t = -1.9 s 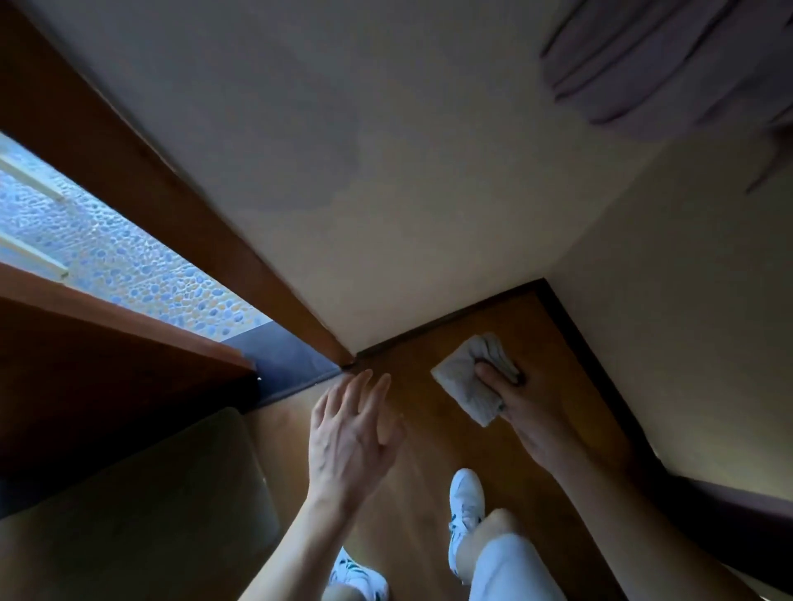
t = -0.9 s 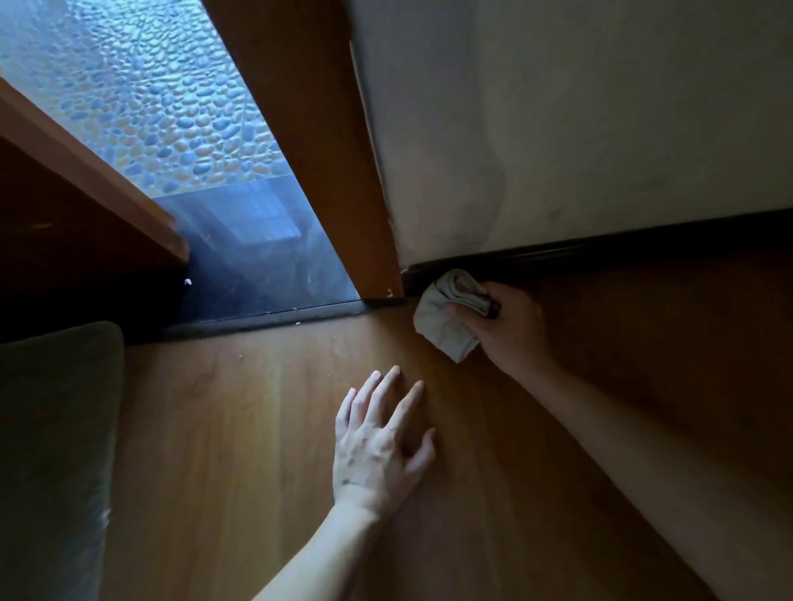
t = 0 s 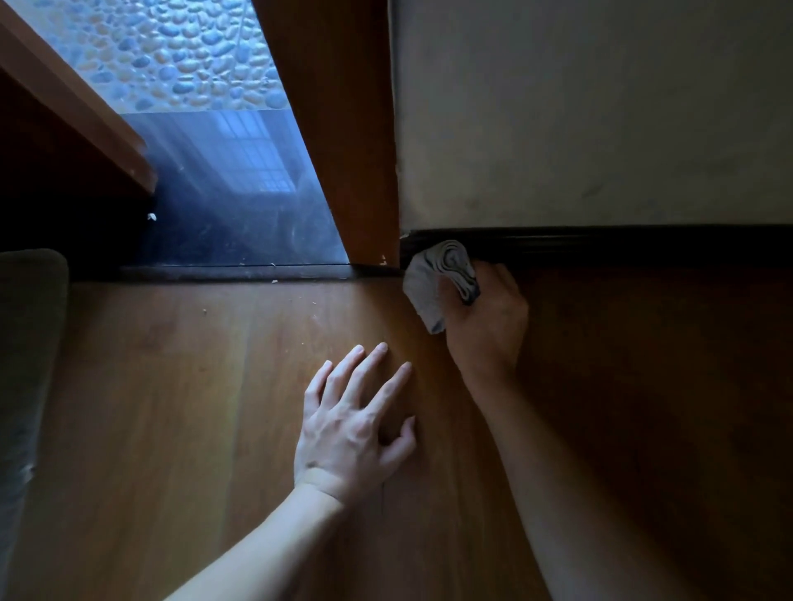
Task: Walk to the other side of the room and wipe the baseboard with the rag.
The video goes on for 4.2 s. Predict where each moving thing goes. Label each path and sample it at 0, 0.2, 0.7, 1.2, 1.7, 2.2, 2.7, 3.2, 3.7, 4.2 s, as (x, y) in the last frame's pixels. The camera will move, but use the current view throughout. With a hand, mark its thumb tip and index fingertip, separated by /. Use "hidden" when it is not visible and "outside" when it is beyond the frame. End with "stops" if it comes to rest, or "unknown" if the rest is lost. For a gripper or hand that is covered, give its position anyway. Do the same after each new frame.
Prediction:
folded gray rag: (437, 283) (457, 283) (464, 283) (509, 281) (516, 280) (543, 279) (536, 279) (567, 279) (581, 278) (580, 278)
left hand: (405, 420)/(402, 368) (406, 420)/(403, 368) (406, 417)/(400, 366) (408, 419)/(400, 367) (407, 419)/(406, 367) (466, 417)/(463, 359) (493, 412)/(484, 366) (495, 410)/(484, 364) (512, 412)/(502, 365) (548, 408)/(533, 359)
right hand: (445, 280)/(464, 271) (464, 281)/(483, 273) (474, 277)/(494, 266) (523, 276)/(538, 268) (529, 281)/(541, 273) (563, 281)/(572, 279) (554, 278)/(569, 265) (584, 277)/(593, 269) (601, 276)/(611, 265) (598, 277)/(609, 266)

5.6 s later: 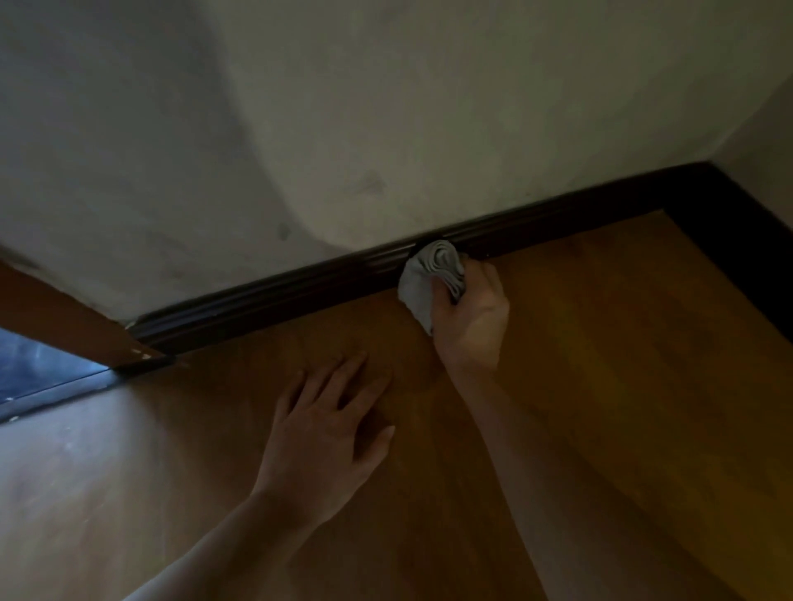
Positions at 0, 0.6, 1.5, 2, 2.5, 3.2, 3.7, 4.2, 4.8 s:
folded gray rag: (430, 283) (386, 296) (490, 262) (457, 272) (530, 252) (535, 249) (578, 237) (576, 237) (598, 232)
left hand: (390, 430)/(386, 381) (392, 432)/(385, 388) (395, 430)/(391, 375) (429, 404)/(422, 356) (479, 382)/(479, 340) (504, 407)/(499, 324) (506, 405)/(498, 321) (505, 407)/(491, 332) (508, 405)/(497, 322)
right hand: (445, 278)/(454, 266) (394, 291)/(406, 276) (506, 261)/(512, 257) (467, 267)/(478, 251) (545, 252)/(552, 238) (550, 250)/(558, 243) (598, 243)/(602, 239) (595, 237)/(601, 227) (620, 236)/(625, 225)

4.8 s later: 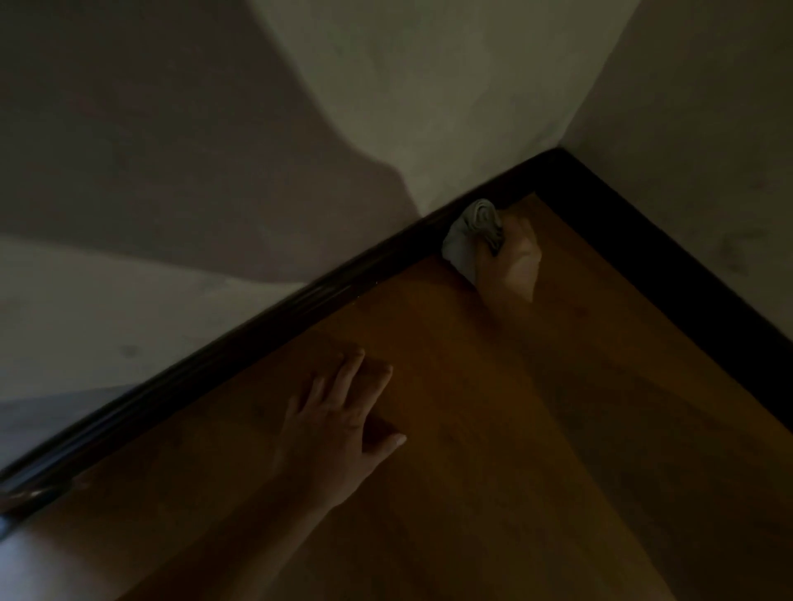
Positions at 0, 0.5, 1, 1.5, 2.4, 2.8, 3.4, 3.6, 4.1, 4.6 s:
folded gray rag: (471, 239) (413, 276) (502, 232) (508, 220) (533, 205) (540, 202) (555, 212) (569, 220) (566, 218) (598, 245)
left hand: (410, 442)/(389, 360) (396, 420)/(404, 368) (466, 368)/(499, 332) (462, 371)/(490, 343) (462, 374)/(498, 336) (462, 375)/(493, 342) (461, 376)/(498, 338) (458, 379)/(497, 340) (460, 376)/(494, 343) (460, 374)/(500, 338)
right hand: (489, 241)/(493, 228) (420, 271)/(428, 264) (511, 230)/(508, 215) (514, 214)/(522, 214) (542, 194)/(551, 194) (548, 200)/(557, 195) (567, 211)/(576, 213) (581, 221)/(587, 231) (581, 220)/(582, 233) (615, 245)/(619, 257)

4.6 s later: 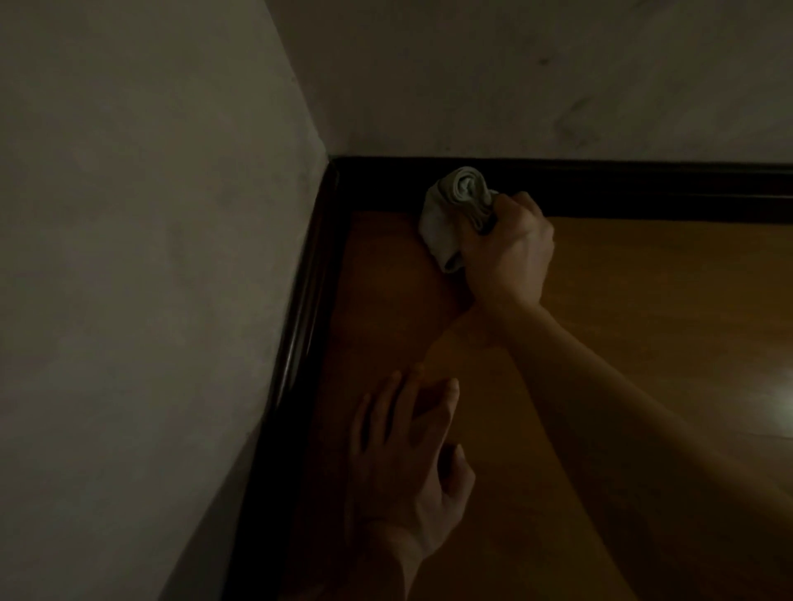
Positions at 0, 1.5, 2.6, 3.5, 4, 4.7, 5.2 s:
folded gray rag: (454, 217) (496, 220) (535, 221) (643, 226) (634, 226) (713, 230) (670, 225)
left hand: (459, 458)/(458, 386) (495, 409)/(485, 348) (497, 409)/(484, 352) (582, 391)/(568, 345) stops
right hand: (468, 207)/(479, 210) (510, 215)/(530, 235) (552, 215)/(568, 221) (666, 218)/(680, 227) (654, 220)/(670, 229) (732, 221)/(752, 238) (691, 219)/(708, 228)

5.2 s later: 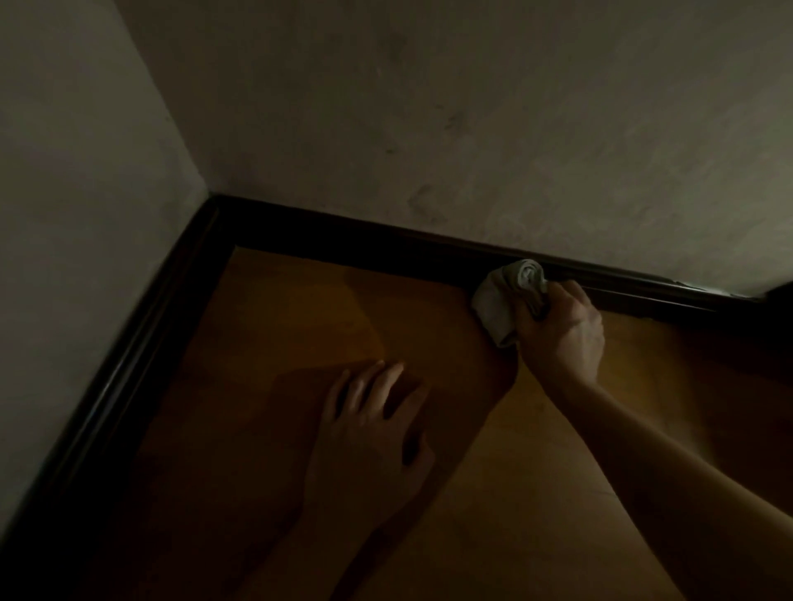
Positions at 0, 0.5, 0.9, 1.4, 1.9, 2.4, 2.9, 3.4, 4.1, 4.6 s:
folded gray rag: (508, 299) (586, 313) (558, 307) (526, 300) (587, 310) (527, 298) (595, 310) (606, 313) (642, 320) (651, 321)
left hand: (423, 443)/(421, 391) (441, 394)/(443, 331) (442, 396)/(450, 334) (443, 391)/(429, 346) (440, 392)/(437, 342) (439, 393)/(431, 346) (441, 390)/(439, 341) (441, 389)/(441, 338) (489, 376)/(478, 330) (490, 376)/(477, 331)
right hand: (521, 296)/(535, 305) (600, 311)/(615, 324) (567, 306)/(582, 298) (538, 304)/(553, 299) (603, 312)/(613, 310) (538, 305)/(553, 294) (615, 317)/(625, 311) (618, 319)/(632, 313) (657, 322)/(668, 324) (666, 325)/(678, 324)

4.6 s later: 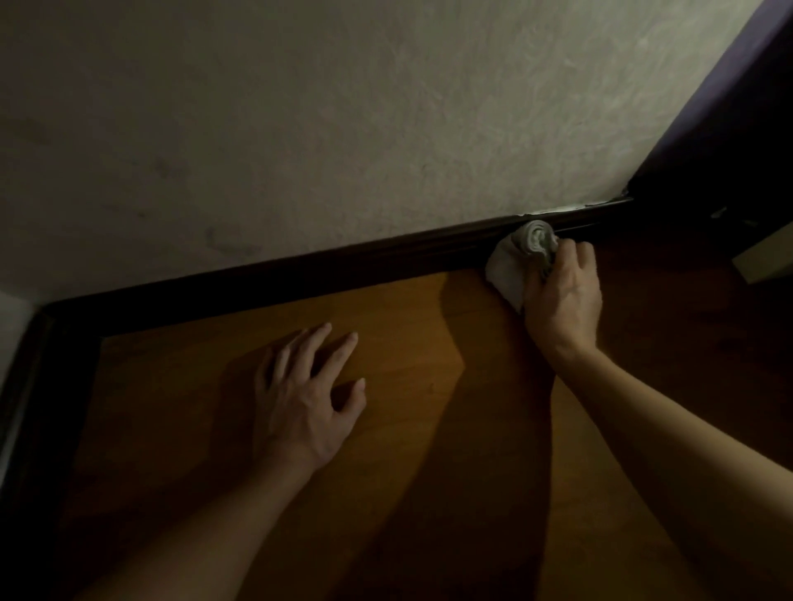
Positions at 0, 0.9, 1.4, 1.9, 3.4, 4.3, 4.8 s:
folded gray rag: (520, 261) (436, 277) (542, 258) (487, 267) (505, 263) (627, 239) (557, 251)
left hand: (361, 381)/(352, 335) (358, 383)/(351, 343) (362, 381)/(352, 338) (361, 381)/(353, 336) (424, 372)/(411, 328) stops
right hand: (533, 261)/(546, 254) (446, 281)/(459, 263) (556, 258)/(569, 252) (498, 266)/(508, 256) (511, 264)/(526, 245) (648, 241)/(657, 230) (562, 241)/(574, 236)

